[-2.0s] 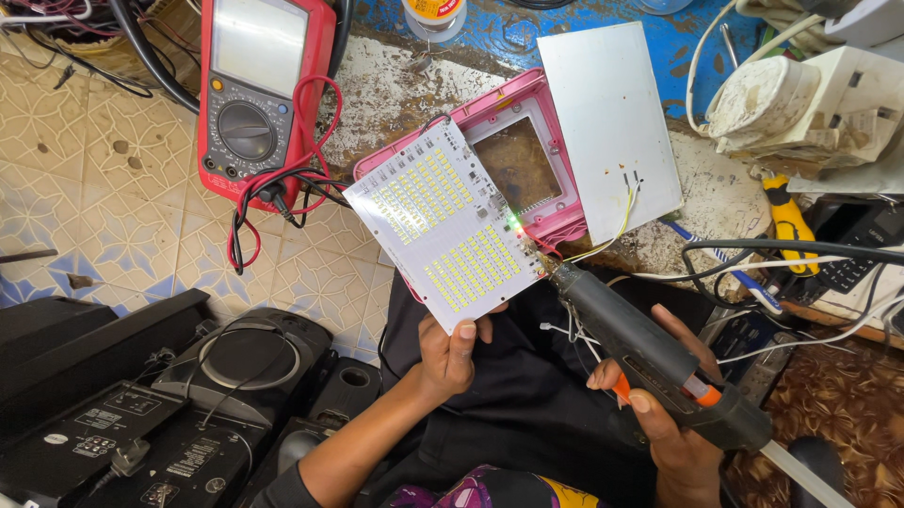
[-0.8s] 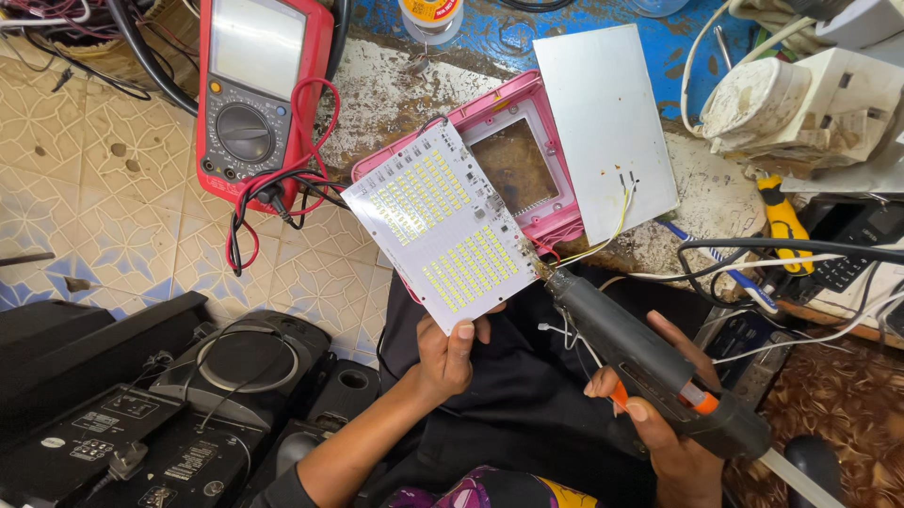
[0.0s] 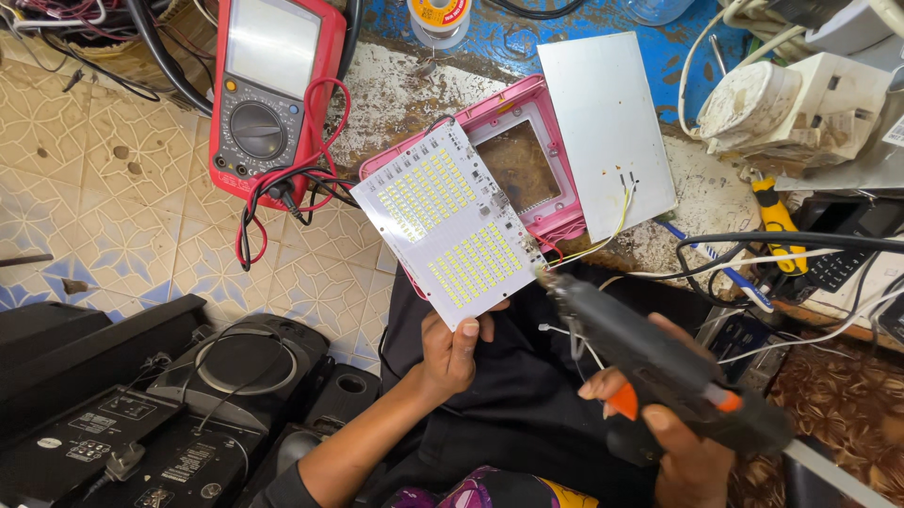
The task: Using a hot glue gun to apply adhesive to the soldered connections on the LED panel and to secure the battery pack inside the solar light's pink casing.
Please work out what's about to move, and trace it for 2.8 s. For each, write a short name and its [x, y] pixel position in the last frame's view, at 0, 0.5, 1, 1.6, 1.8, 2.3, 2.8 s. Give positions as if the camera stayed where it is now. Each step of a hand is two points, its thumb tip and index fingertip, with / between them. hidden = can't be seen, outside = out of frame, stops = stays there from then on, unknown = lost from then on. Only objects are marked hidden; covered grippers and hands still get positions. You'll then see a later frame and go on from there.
dark gray hot glue gun: [664, 370] outside outside outside outside outside outside
LED panel with blue battery pack: [448, 224] [457, 255] stops
left hand: [469, 324]/[494, 326] [504, 348]/[531, 325] [615, 404]/[639, 379] [329, 383]/[320, 397] [168, 408]/[165, 417] [475, 481]/[481, 484] outside
right hand: [655, 411]/[664, 323] outside outside outside outside outside outside

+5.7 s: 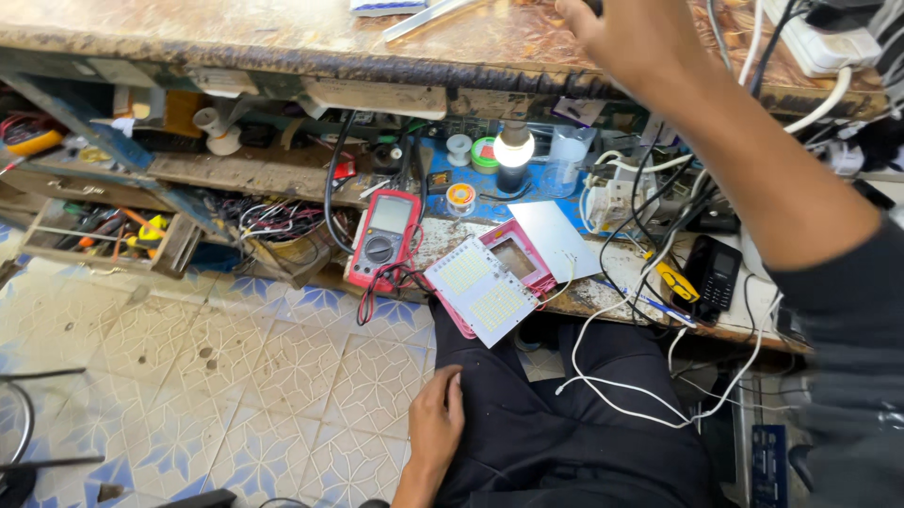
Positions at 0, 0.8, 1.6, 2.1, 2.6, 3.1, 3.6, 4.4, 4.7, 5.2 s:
left hand: [455, 381]/[461, 371] [462, 381]/[463, 369] [467, 385]/[470, 374] [468, 378]/[467, 398] [431, 363]/[411, 344] [487, 342]/[500, 347] [495, 351]/[497, 344] stops

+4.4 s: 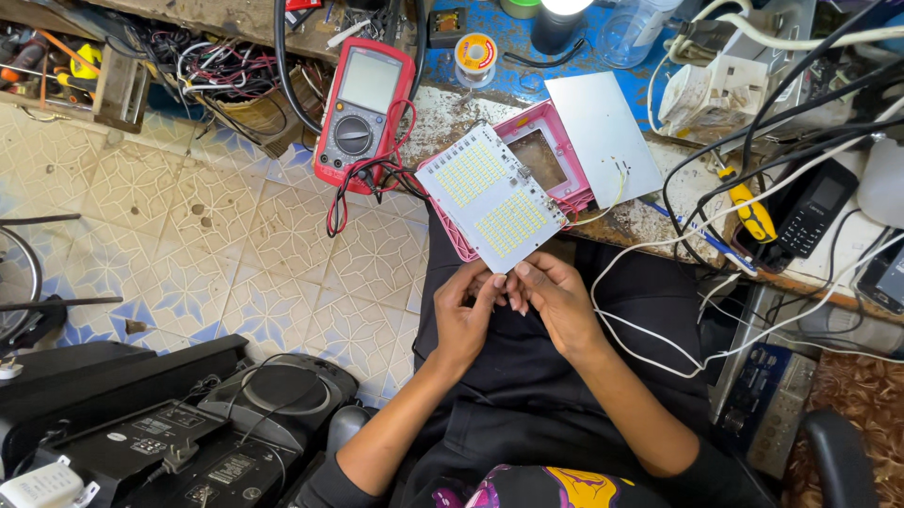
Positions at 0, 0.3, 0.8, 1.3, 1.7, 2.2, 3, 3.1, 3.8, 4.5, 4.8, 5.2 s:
left hand: [498, 276]/[497, 260] [500, 276]/[500, 260] [497, 275]/[497, 261] [495, 276]/[496, 263] [492, 275]/[498, 283] [463, 279]/[488, 300] [448, 272]/[454, 256] [451, 271]/[452, 253] [454, 288]/[484, 293] [484, 284]/[499, 294] [484, 283]/[496, 288] [495, 282]/[495, 287]
right hand: [521, 265]/[512, 275] [515, 271]/[508, 277] [521, 267]/[510, 274] [537, 261]/[523, 260] [541, 261]/[528, 260] [518, 270]/[509, 278] [520, 271]/[532, 272] [518, 269]/[535, 265] [511, 295]/[510, 278] [566, 223]/[552, 204] stops

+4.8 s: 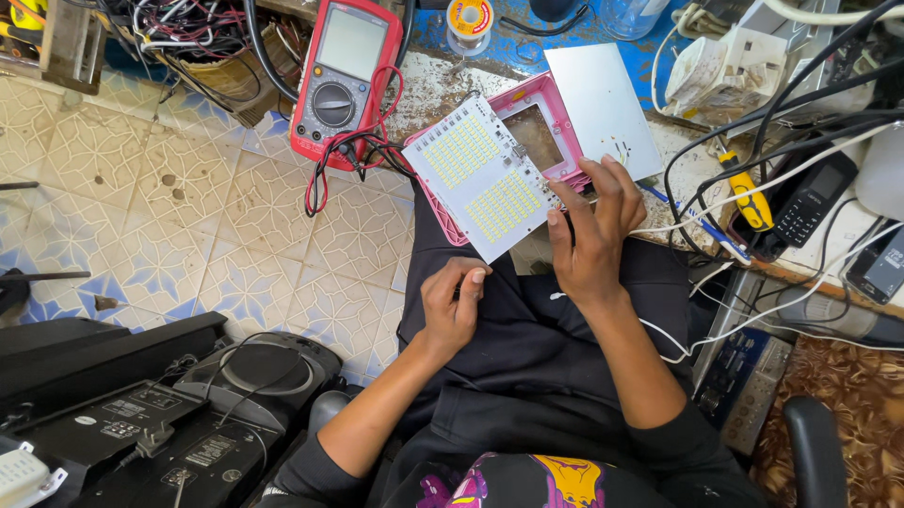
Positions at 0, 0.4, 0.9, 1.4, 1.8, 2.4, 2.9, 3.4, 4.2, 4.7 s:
LED panel with blue battery pack: [482, 178] [482, 178] [482, 178] [482, 178] [482, 178] [482, 178] [495, 170] [497, 168] [542, 179] [534, 180]
left hand: [478, 268]/[490, 273] [489, 267]/[489, 272] [492, 267]/[487, 272] [491, 267]/[488, 272] [482, 264]/[489, 272] [482, 265]/[491, 272] [497, 272]/[494, 245] [496, 272]/[495, 241] [493, 268]/[502, 252] [493, 266]/[503, 254]
right hand: [555, 210]/[549, 183] [560, 208]/[548, 184] [560, 209]/[548, 185] [573, 206]/[579, 193] [627, 208]/[616, 202] [620, 209]/[643, 173] [621, 205]/[648, 175] [532, 217]/[520, 211] [605, 206]/[606, 205] [584, 231]/[582, 228]

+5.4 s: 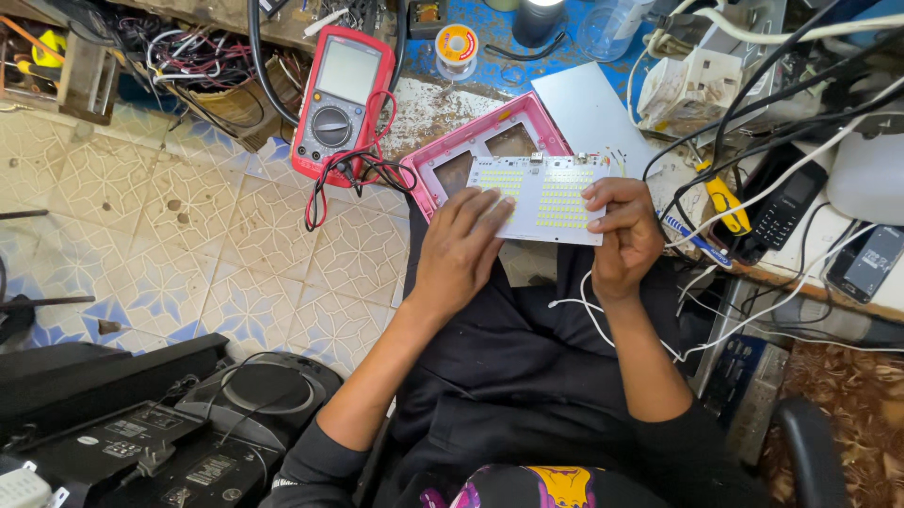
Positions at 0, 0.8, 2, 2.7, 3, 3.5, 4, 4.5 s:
LED panel with blue battery pack: [537, 200] [536, 195] [518, 203] [515, 200] [516, 194] [515, 171] [516, 157] [509, 157]
white-backed solar panel: [593, 124] [593, 124] [607, 122] [613, 119] [615, 122] [617, 124] [613, 125] [610, 133]
left hand: [501, 233]/[512, 201] [506, 221]/[511, 202] [497, 239]/[500, 220] [500, 230]/[501, 218] [500, 219]/[502, 210] [494, 178]/[497, 171] [485, 158]/[482, 140] [462, 150]/[454, 125]
right hand: [597, 208]/[594, 229] [602, 206]/[615, 181] [601, 212]/[621, 170] [596, 199]/[620, 152] [592, 195]/[616, 150] [591, 193]/[614, 152] [594, 193]/[606, 163] [617, 199]/[619, 174]

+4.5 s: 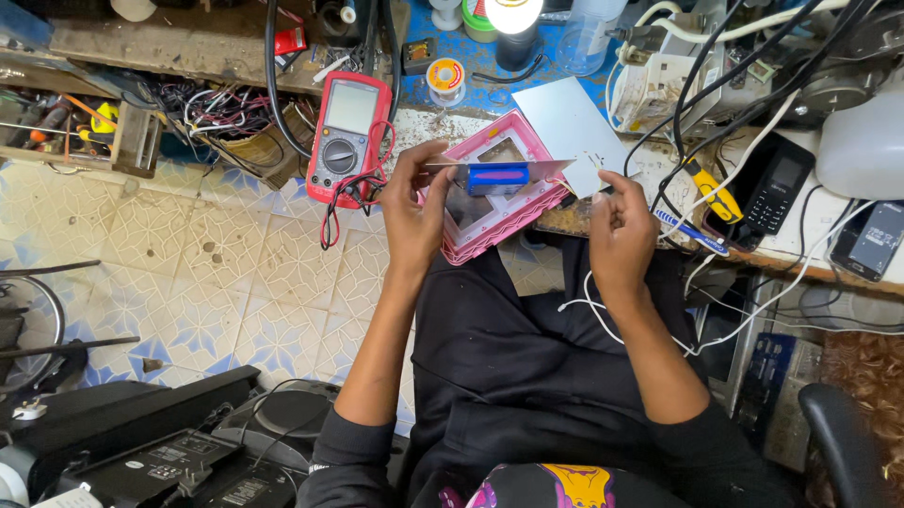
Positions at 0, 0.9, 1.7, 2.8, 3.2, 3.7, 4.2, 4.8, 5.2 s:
LED panel with blue battery pack: [499, 169] [507, 123] [530, 128] [538, 142] [537, 142] [539, 147] [537, 152] [493, 161] [490, 172]
pink solar light casing: [493, 186] [484, 193] [472, 200] [508, 203] [506, 201] [507, 211] [507, 216] [529, 211] [529, 211]
left hand: [452, 165]/[442, 144] [418, 171]/[422, 155] [441, 184]/[446, 174] [506, 216]/[469, 190] [453, 199]/[453, 178] [451, 213]/[455, 198] [466, 229]/[460, 212] [499, 180]/[475, 143] [479, 186]/[456, 140]
right hand: [602, 198]/[601, 175] [514, 136]/[536, 124] [562, 111]/[563, 77] [570, 170]/[588, 119] [567, 172]/[575, 129] [567, 176]/[560, 155] [572, 178]/[563, 155] [499, 231]/[498, 198] [502, 237]/[495, 218]

